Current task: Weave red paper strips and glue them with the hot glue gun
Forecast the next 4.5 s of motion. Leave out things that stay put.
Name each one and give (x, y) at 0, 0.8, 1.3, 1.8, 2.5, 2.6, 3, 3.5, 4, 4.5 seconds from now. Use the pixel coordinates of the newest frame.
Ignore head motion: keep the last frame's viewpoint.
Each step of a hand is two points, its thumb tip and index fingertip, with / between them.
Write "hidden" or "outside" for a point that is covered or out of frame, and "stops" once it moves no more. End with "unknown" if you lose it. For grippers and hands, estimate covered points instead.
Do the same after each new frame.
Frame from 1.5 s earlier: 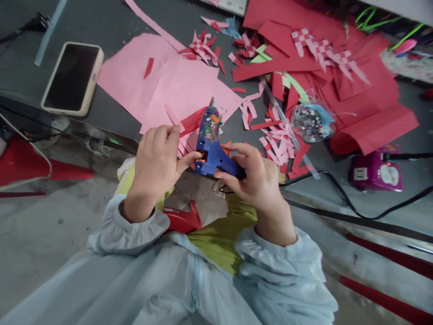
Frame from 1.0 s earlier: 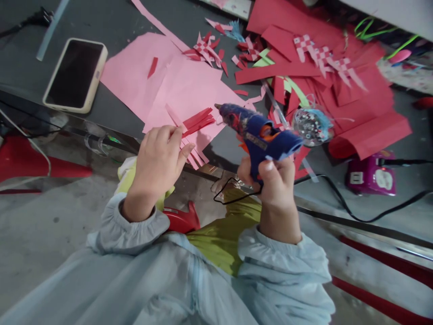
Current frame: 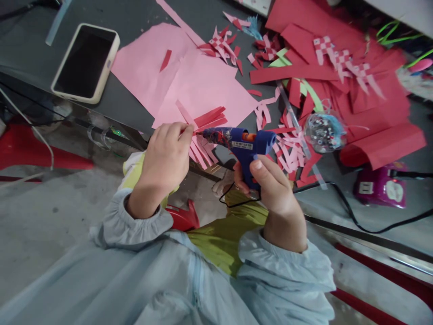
blue hot glue gun: (244, 150) (242, 148) (299, 135) (305, 133) (302, 134) (302, 134) (301, 134) (299, 133) (297, 132) (310, 120)
left hand: (185, 143)/(192, 129) (185, 142)/(193, 128) (181, 143)/(191, 109) (185, 143)/(195, 133) (187, 143)/(196, 134) (187, 144)/(195, 134) (186, 145)/(195, 134) (185, 145)/(194, 130) (188, 144)/(196, 135) (174, 140)/(189, 122)
right hand: (250, 161)/(237, 175) (249, 160)/(238, 174) (309, 152)/(263, 154) (310, 152)/(264, 151) (315, 152)/(262, 150) (312, 153)/(261, 150) (312, 155)/(262, 152) (309, 150)/(260, 152) (308, 148)/(259, 151) (319, 136)/(266, 142)

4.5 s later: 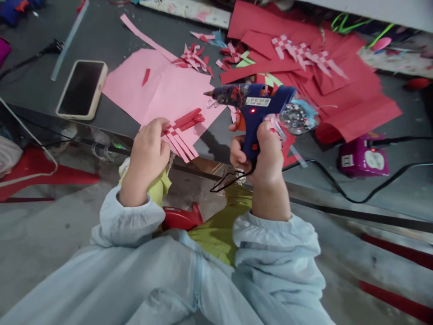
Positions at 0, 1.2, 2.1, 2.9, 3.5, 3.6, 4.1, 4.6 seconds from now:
blue hot glue gun: (256, 107) (301, 96) (308, 90) (301, 95) (255, 121) (248, 123) (240, 126) (239, 127)
red and pink woven paper strips: (175, 131) (184, 114) (203, 128) stops
left hand: (160, 142)/(170, 125) (172, 111)/(182, 92) (188, 142)/(205, 143) (193, 140)/(200, 127) (190, 134)/(197, 120) (191, 134)/(198, 120) (191, 137)/(199, 122) (192, 138)/(199, 122)
right hand: (263, 118)/(231, 131) (310, 105)/(259, 117) (315, 95)/(259, 111) (308, 101)/(250, 113) (263, 125)/(239, 146) (257, 127)/(236, 149) (247, 131)/(235, 151) (245, 132)/(234, 152)

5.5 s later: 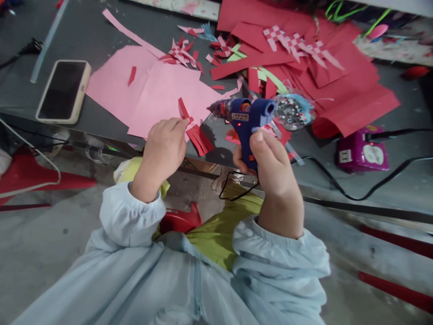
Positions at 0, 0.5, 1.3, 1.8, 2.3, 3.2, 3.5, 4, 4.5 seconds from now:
blue hot glue gun: (246, 121) (223, 140) (215, 141) (212, 144) (211, 145) (234, 132) (231, 132) (231, 133) (248, 126)
left hand: (184, 136)/(191, 122) (203, 141)/(191, 122) (204, 142)/(190, 122) (202, 144)/(189, 122) (201, 143)/(189, 122) (178, 141)/(189, 122) stops
right hand: (250, 132)/(230, 146) (222, 159)/(228, 134) (213, 166)/(224, 141) (213, 167)/(222, 155) (212, 167)/(221, 155) (240, 142)/(215, 150) (238, 142)/(212, 146) (237, 140)/(211, 145) (257, 134)/(230, 145)

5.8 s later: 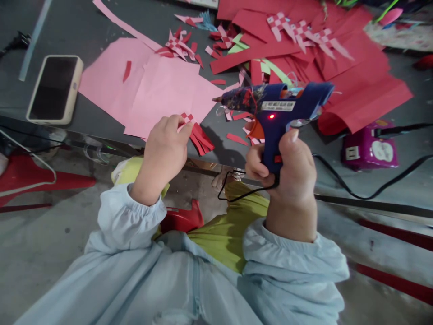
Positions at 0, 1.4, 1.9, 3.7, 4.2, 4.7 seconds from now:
blue hot glue gun: (277, 112) (273, 112) (273, 113) (308, 102) (271, 120) (282, 134)
left hand: (182, 136)/(192, 126) (182, 137)/(191, 125) (183, 137)/(192, 127) (180, 114)/(194, 113) (176, 118)/(193, 121) (181, 114)/(186, 117)
right hand: (290, 128)/(242, 131) (284, 128)/(241, 131) (285, 129)/(241, 130) (295, 122)/(299, 107) (261, 138)/(285, 125) (268, 151)/(290, 144)

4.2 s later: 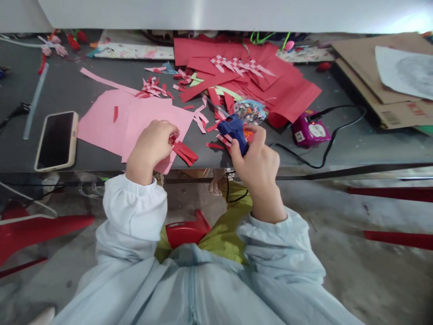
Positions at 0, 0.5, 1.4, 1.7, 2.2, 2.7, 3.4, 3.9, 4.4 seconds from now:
blue hot glue gun: (235, 129) (246, 137) (251, 134) (250, 119) stops
red and pink woven paper strips: (175, 145) (172, 145) (186, 123) (184, 115) (188, 100) (190, 108) (190, 110) (192, 110) (194, 111)
left hand: (165, 142)/(179, 141) (168, 138)/(173, 140) (179, 114)/(179, 117) (174, 106)/(176, 110) (181, 97)/(182, 102) (183, 100)/(182, 103) (184, 103)/(184, 106) (188, 104)/(187, 106) (192, 104)/(189, 108)
right hand: (233, 143)/(247, 129) (241, 151)/(256, 142) (239, 143)/(252, 138) (212, 115)/(211, 123) (179, 107)/(192, 119) (188, 119)/(194, 125) (189, 117)/(191, 122) (186, 120)/(193, 120) (190, 122)/(197, 124)

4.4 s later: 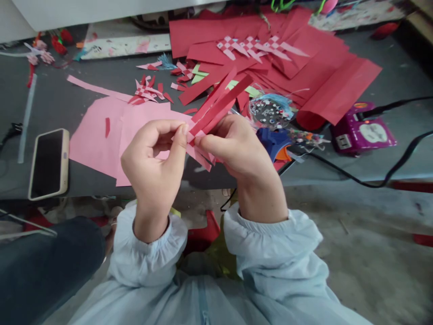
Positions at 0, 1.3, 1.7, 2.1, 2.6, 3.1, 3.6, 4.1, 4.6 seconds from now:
right hand: (191, 142)/(200, 145) (187, 141)/(193, 145) (189, 145)/(188, 144) (191, 143)/(195, 146) (191, 146)/(191, 145) (188, 141)/(195, 145) (191, 144)/(192, 143) (185, 143)/(193, 145) (184, 145)/(189, 146)

